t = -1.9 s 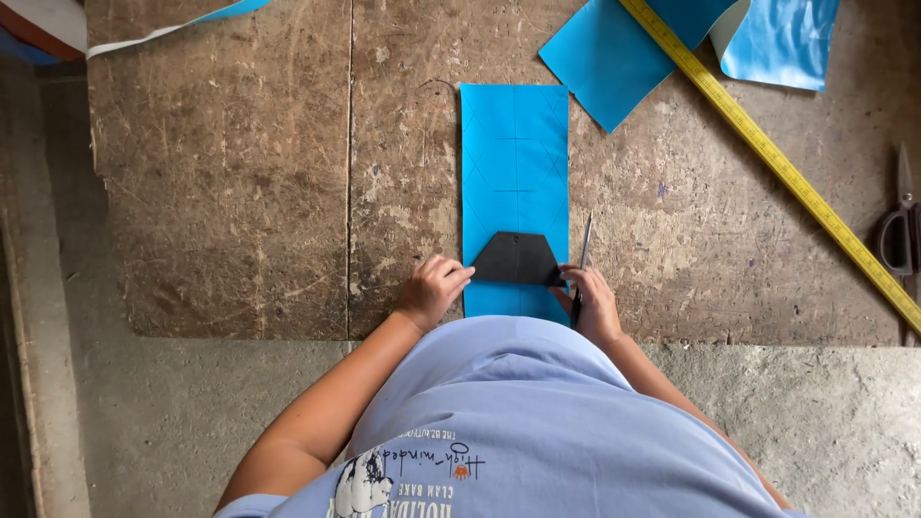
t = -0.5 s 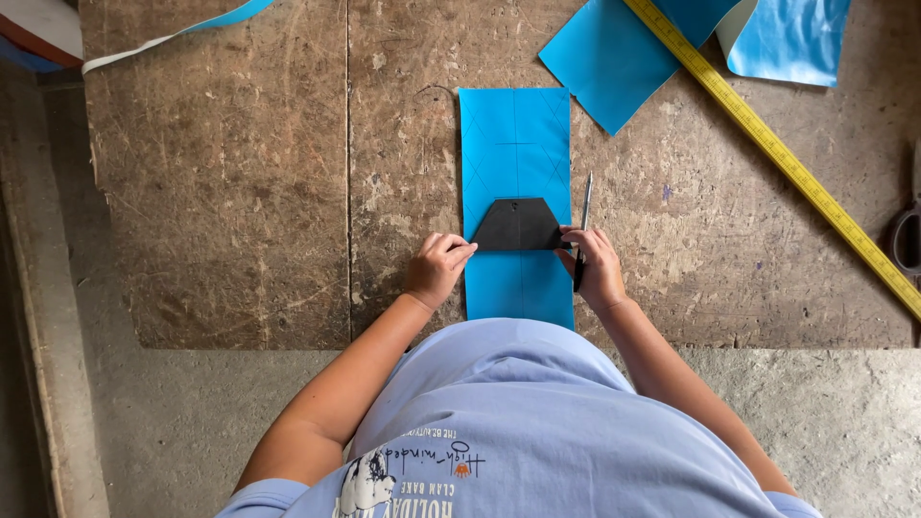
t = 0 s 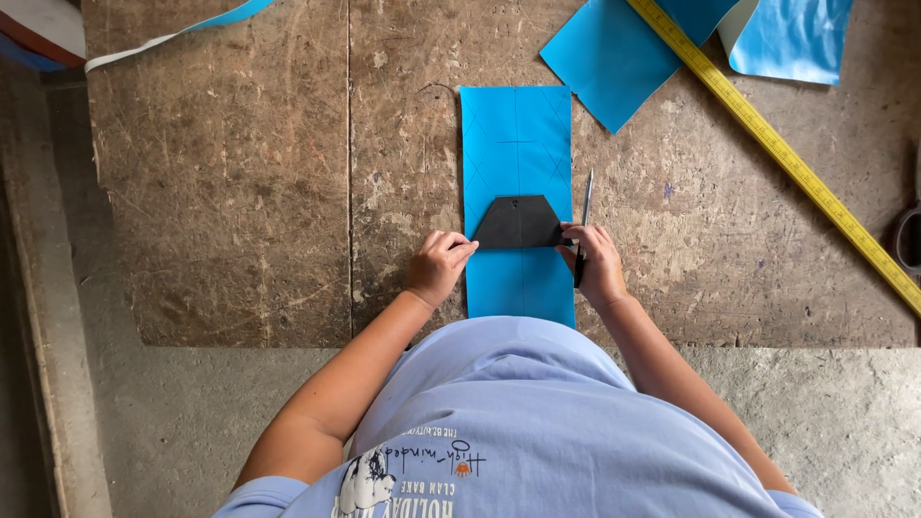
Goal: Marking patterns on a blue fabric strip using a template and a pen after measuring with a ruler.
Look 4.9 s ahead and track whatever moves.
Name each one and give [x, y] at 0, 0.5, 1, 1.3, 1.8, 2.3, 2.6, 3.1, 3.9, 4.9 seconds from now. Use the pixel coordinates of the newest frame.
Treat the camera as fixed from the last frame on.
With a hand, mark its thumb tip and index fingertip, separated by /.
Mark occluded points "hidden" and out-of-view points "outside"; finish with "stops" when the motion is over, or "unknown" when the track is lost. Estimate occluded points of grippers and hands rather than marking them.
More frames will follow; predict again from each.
black trapezoid template: [518, 223] [519, 223] [518, 223] [518, 223] [519, 222] [518, 222] [519, 217] [521, 218] [510, 214] [504, 243]
black and silver pen: [584, 229] [585, 228] [585, 231] [585, 231] [586, 229] [583, 231] [586, 228] [600, 221] [560, 202] [545, 229]
left hand: [471, 251]/[476, 247] [470, 250]/[476, 246] [470, 250]/[476, 246] [470, 250]/[476, 246] [470, 249]/[476, 245] [479, 253]/[484, 246] [526, 275]/[540, 239] [537, 270]/[541, 240] [546, 265]/[543, 236] [486, 162]/[470, 130]
right hand: [557, 245]/[565, 235] [558, 245]/[566, 236] [557, 245]/[565, 237] [558, 245]/[566, 237] [558, 244]/[568, 239] [558, 244]/[567, 238] [558, 243]/[567, 235] [589, 203]/[575, 203] [531, 201]/[531, 205] [522, 272]/[532, 236]

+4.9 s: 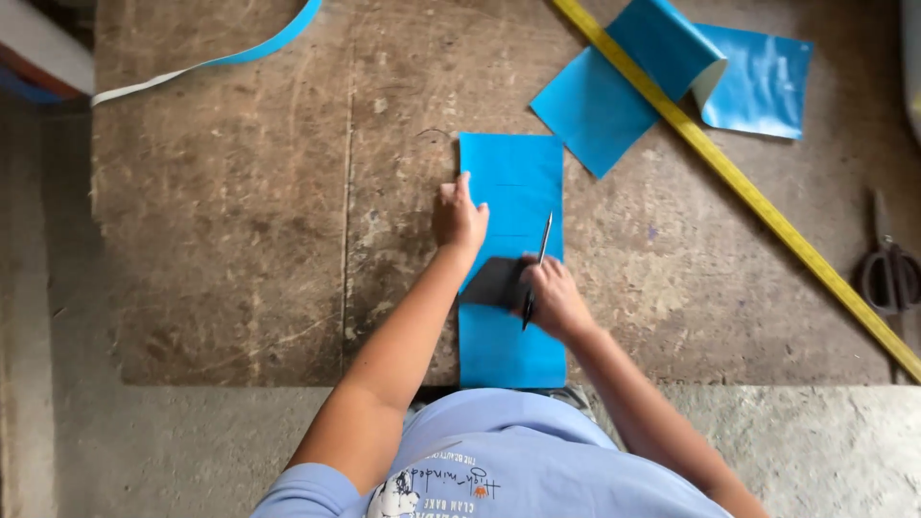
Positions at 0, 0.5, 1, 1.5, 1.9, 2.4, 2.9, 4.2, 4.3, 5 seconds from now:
black trapezoid template: [498, 283] [543, 299] [533, 219] [524, 219] [519, 216] [479, 236] [493, 213] stops
black and silver pen: [537, 270] [593, 297] [568, 238] [560, 236] [569, 198] [536, 225] [547, 204] [544, 190] stops
long blue fabric strip with pen marks: [512, 245] [501, 208] [485, 186] [484, 153] stops
left hand: [480, 205]/[465, 176] [455, 96]/[438, 77] [447, 243]/[452, 237] [481, 254]/[479, 243] [457, 231]/[455, 219] [441, 227]/[438, 207] [451, 213]/[444, 190] [446, 205]/[445, 193] stops
right hand: [515, 313]/[524, 278] [554, 331]/[575, 301] [525, 248]/[562, 240] [531, 264]/[551, 241] [544, 242]/[551, 210] [501, 271]/[522, 233] [512, 238]/[526, 213] [511, 234]/[525, 201] stops

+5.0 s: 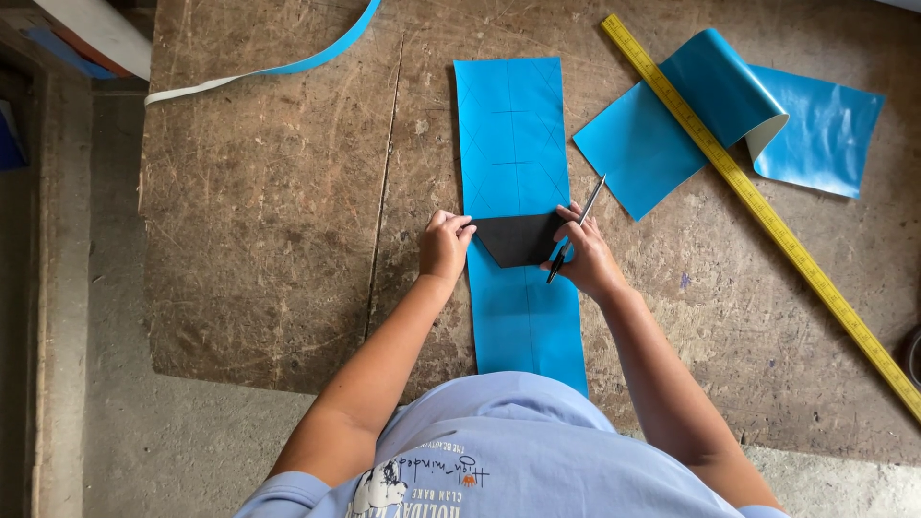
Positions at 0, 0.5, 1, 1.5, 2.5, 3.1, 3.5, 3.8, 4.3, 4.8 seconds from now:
black and silver pen: [576, 230] [577, 229] [578, 227] [577, 231] [586, 240] [529, 281] [606, 240] [576, 241] [574, 244] [568, 266]
left hand: [473, 228]/[470, 218] [473, 227]/[469, 217] [474, 228]/[469, 219] [474, 228]/[470, 220] [509, 211]/[514, 217] [518, 215]/[531, 227] [526, 217]/[520, 226] [524, 216]/[509, 226] [536, 216]/[506, 224] [522, 224]/[510, 227]
right hand: [537, 269]/[556, 238] [537, 267]/[556, 237] [539, 267]/[557, 238] [538, 268]/[558, 241] [543, 263]/[568, 250] [518, 276]/[502, 263] [576, 245]/[580, 237] [539, 261]/[562, 237] [534, 260]/[559, 240] [562, 259]/[548, 243]

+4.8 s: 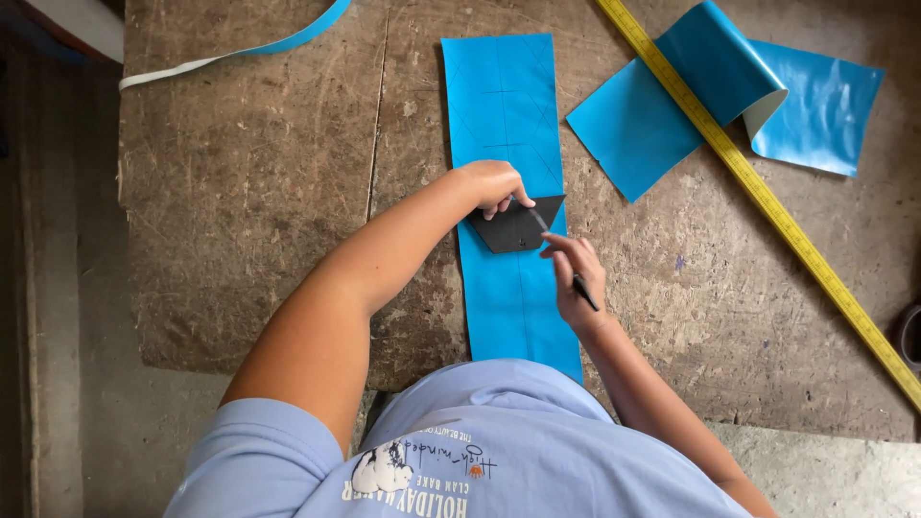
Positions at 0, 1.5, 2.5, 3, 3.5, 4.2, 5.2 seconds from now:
black trapezoid template: [515, 226] [514, 228] [518, 226] [554, 265] [532, 236] [514, 235] [511, 236]
black and silver pen: [563, 258] [540, 278] [565, 277] [603, 294] [582, 255] stops
left hand: [515, 214]/[503, 218] [530, 207]/[498, 217] [513, 214]/[518, 199] [528, 279]/[544, 264] [479, 247]/[488, 215] [461, 263]/[468, 251] [461, 264]/[462, 259]
right hand: [557, 251]/[542, 234] [536, 275]/[521, 266] [561, 266]/[547, 259] [544, 316]/[589, 294] [562, 266]/[566, 259] [552, 253]/[562, 254] [559, 257]/[564, 259]

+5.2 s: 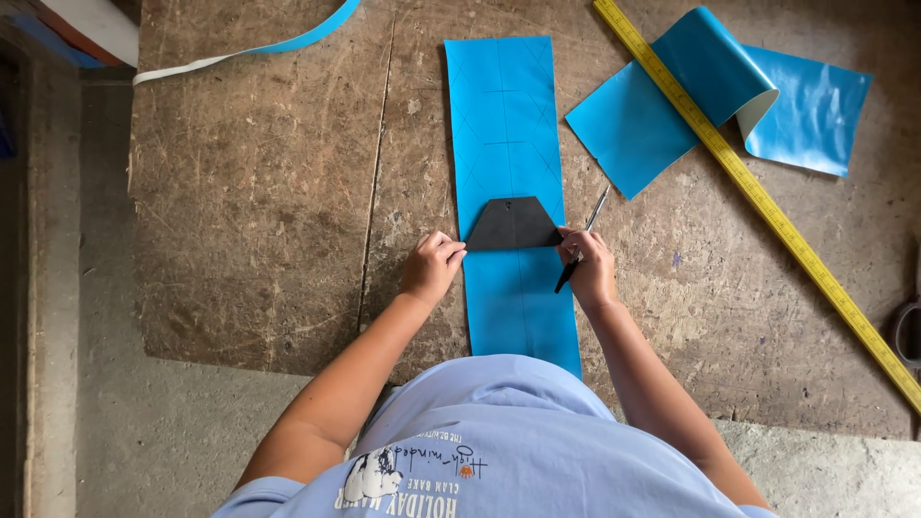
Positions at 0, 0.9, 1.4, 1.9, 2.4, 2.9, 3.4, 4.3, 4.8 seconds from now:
black trapezoid template: [512, 224] [514, 222] [514, 222] [514, 223] [514, 221] [514, 220] [521, 215] [525, 218] [529, 216]
black and silver pen: [583, 240] [583, 236] [582, 236] [583, 238] [583, 234] [583, 233] [583, 232] [536, 258] [587, 252]
left hand: [463, 252]/[464, 247] [464, 251]/[465, 245] [464, 251]/[466, 245] [464, 250]/[466, 245] [464, 249]/[466, 244] [462, 248]/[464, 240] [515, 230]/[524, 227] [507, 228]/[526, 221] [523, 224]/[522, 225]
right hand: [559, 245]/[564, 246] [559, 241]/[564, 243] [560, 242]/[565, 243] [560, 244]/[566, 245] [561, 241]/[566, 242] [560, 241]/[566, 240] [557, 236]/[565, 236] [518, 246]/[513, 246] [566, 235]/[561, 238]

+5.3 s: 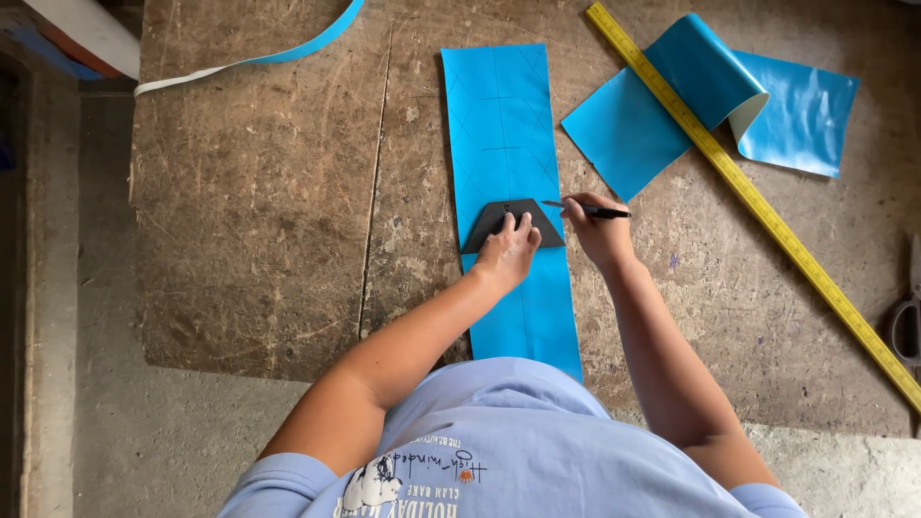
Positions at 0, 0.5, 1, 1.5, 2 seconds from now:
black trapezoid template: [512, 224] [510, 225] [510, 226] [523, 224] [538, 331]
black and silver pen: [587, 210] [600, 245] [494, 208] [578, 174] [582, 332]
left hand: [524, 247]/[532, 237] [527, 250]/[538, 234] [525, 247]/[527, 258] [524, 243]/[520, 200] [532, 335]/[544, 316]
right hand: [565, 202]/[560, 200] [582, 238]/[580, 241] [482, 220]/[484, 225] [557, 158]/[550, 154] [546, 365]/[567, 327]

